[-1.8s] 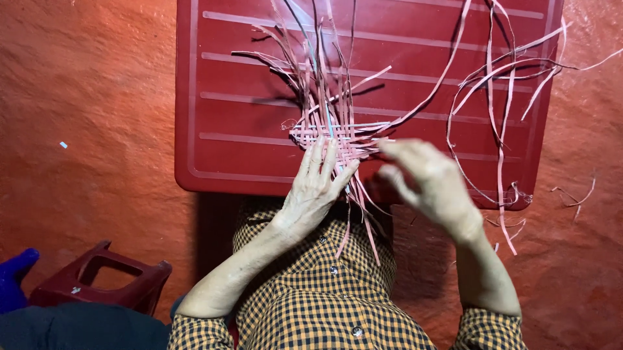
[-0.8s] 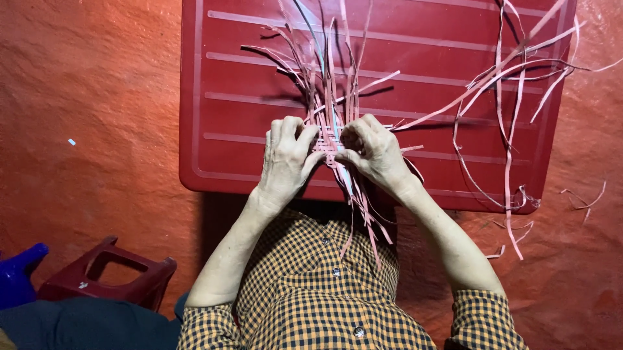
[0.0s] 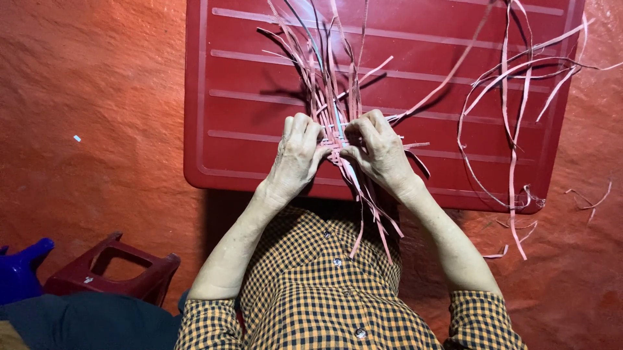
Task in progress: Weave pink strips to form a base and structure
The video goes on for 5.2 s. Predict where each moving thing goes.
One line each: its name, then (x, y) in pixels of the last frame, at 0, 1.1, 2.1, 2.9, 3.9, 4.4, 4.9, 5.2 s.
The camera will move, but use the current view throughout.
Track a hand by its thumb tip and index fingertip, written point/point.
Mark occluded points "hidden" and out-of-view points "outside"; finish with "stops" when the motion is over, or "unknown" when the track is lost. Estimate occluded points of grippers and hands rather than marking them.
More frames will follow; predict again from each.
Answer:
left hand: (334, 149)/(323, 138) (328, 149)/(307, 128) (321, 141)/(314, 123) (313, 131)/(306, 121) (313, 118)/(309, 117) (323, 125)/(316, 114) (310, 122)/(308, 113) (305, 114)/(304, 117)
right hand: (338, 149)/(346, 129) (338, 148)/(344, 117) (339, 149)/(346, 129) stops

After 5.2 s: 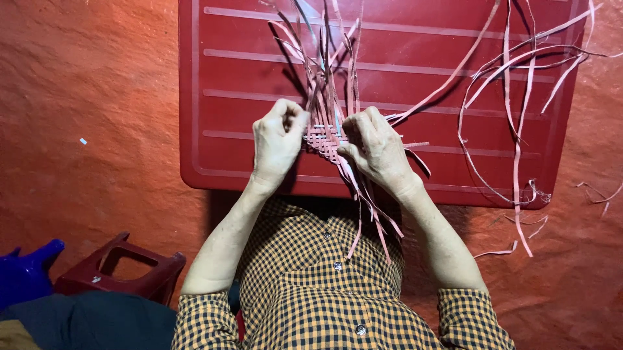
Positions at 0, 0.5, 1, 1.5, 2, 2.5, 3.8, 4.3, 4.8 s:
left hand: (303, 113)/(303, 116) (309, 117)/(309, 115) (303, 129)/(301, 129) (302, 129)/(302, 123) (299, 127)/(300, 122) (307, 127)/(306, 121) (303, 124)/(298, 123) stops
right hand: (336, 148)/(344, 125) (337, 146)/(345, 125) (337, 147)/(344, 126) (337, 148)/(343, 127) (324, 118)/(313, 109) (313, 118)/(319, 115) (313, 134)/(319, 129) (323, 138)/(324, 137) (323, 121)/(316, 84)

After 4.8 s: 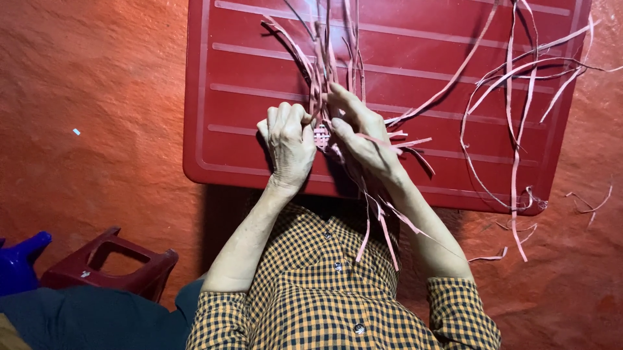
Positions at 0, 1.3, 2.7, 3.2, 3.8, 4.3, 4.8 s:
woven pink strip base: (328, 138) (330, 141) (335, 143) (346, 142) (343, 145) (339, 148) (339, 149)
left hand: (313, 124)/(307, 126) (324, 137)/(313, 130) (316, 120)/(312, 104) (341, 127)/(335, 127) (326, 117)/(326, 126) (329, 121)/(329, 128) (326, 116)/(328, 122)
right hand: (333, 121)/(328, 84) (325, 124)/(333, 119) (327, 126)/(336, 125) (366, 104)/(370, 107) (358, 98)/(349, 83) (334, 114)/(342, 109) (340, 109)/(351, 107)

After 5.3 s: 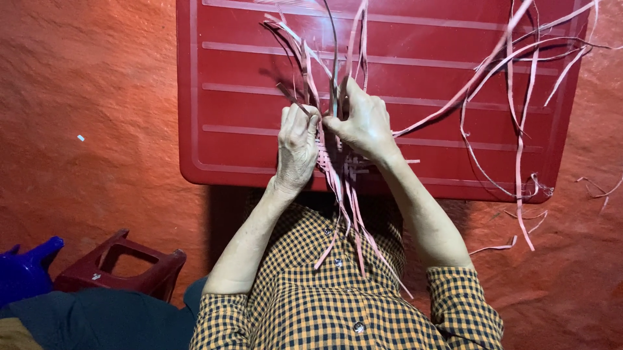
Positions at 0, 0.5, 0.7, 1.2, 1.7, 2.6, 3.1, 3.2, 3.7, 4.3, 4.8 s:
left hand: (317, 114)/(319, 121) (319, 114)/(322, 120) (319, 113)/(321, 119) (324, 119)/(324, 121) (329, 118)/(325, 120) (331, 120)/(324, 128) (330, 120)/(334, 128) (328, 120)/(333, 127) (335, 128)/(331, 119) (335, 156)/(331, 132) (342, 152)/(331, 129)
right hand: (327, 119)/(339, 105) (331, 115)/(341, 98) (323, 116)/(332, 109) (328, 114)/(340, 111) (331, 108)/(335, 107) (349, 106)/(360, 75) (334, 116)/(352, 91) (330, 116)/(334, 109) (337, 144)/(339, 131) (340, 144)/(342, 133) (343, 139)/(343, 129)

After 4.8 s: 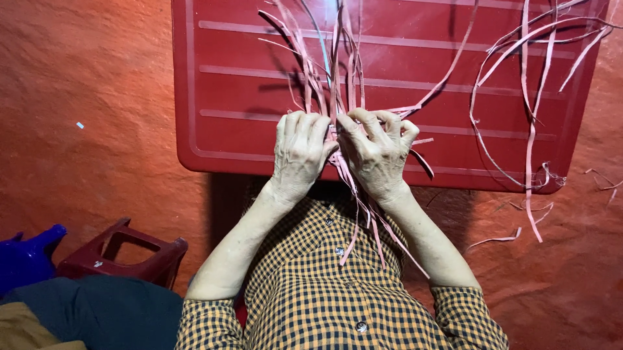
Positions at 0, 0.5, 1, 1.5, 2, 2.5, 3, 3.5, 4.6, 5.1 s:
woven pink strip base: (334, 140) (336, 142) (349, 142) (345, 140) (342, 138) (342, 140) stops
left hand: (340, 143)/(329, 118) (339, 143)/(325, 135) (340, 142)/(339, 121) (342, 119)/(337, 122) (335, 116)/(338, 118) (337, 115)/(337, 119) (340, 116)/(335, 120) (349, 145)/(339, 124) (355, 140)/(362, 119) (353, 140)/(363, 117)
right hand: (341, 129)/(340, 118) (346, 132)/(343, 120) (382, 120)/(390, 108) (402, 101)/(392, 90) (336, 96)/(342, 84) (339, 94)/(340, 95) (349, 131)/(350, 127) (353, 134)/(360, 119) (373, 177)/(365, 147) (373, 172)/(366, 143)

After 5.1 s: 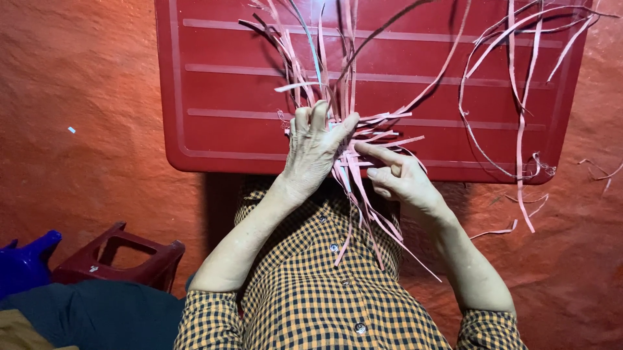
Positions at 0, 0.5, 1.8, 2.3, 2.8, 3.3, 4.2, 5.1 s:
woven pink strip base: (338, 144) (333, 141) (326, 113) (306, 93) (302, 94) (300, 90) (295, 94) (307, 99)
left hand: (347, 140)/(356, 117) (317, 126)/(328, 98) (289, 99)/(286, 74) (284, 66)/(292, 60) (282, 66)/(284, 62) (279, 71)/(275, 74) (278, 82)/(275, 86) (298, 78)/(297, 62)
right hand: (367, 172)/(359, 143) (360, 188)/(354, 150) (361, 100)/(380, 85) (325, 77)/(308, 62) (312, 80)/(294, 62) (295, 84)/(293, 51) (297, 71)/(297, 65) (307, 72)/(300, 61)

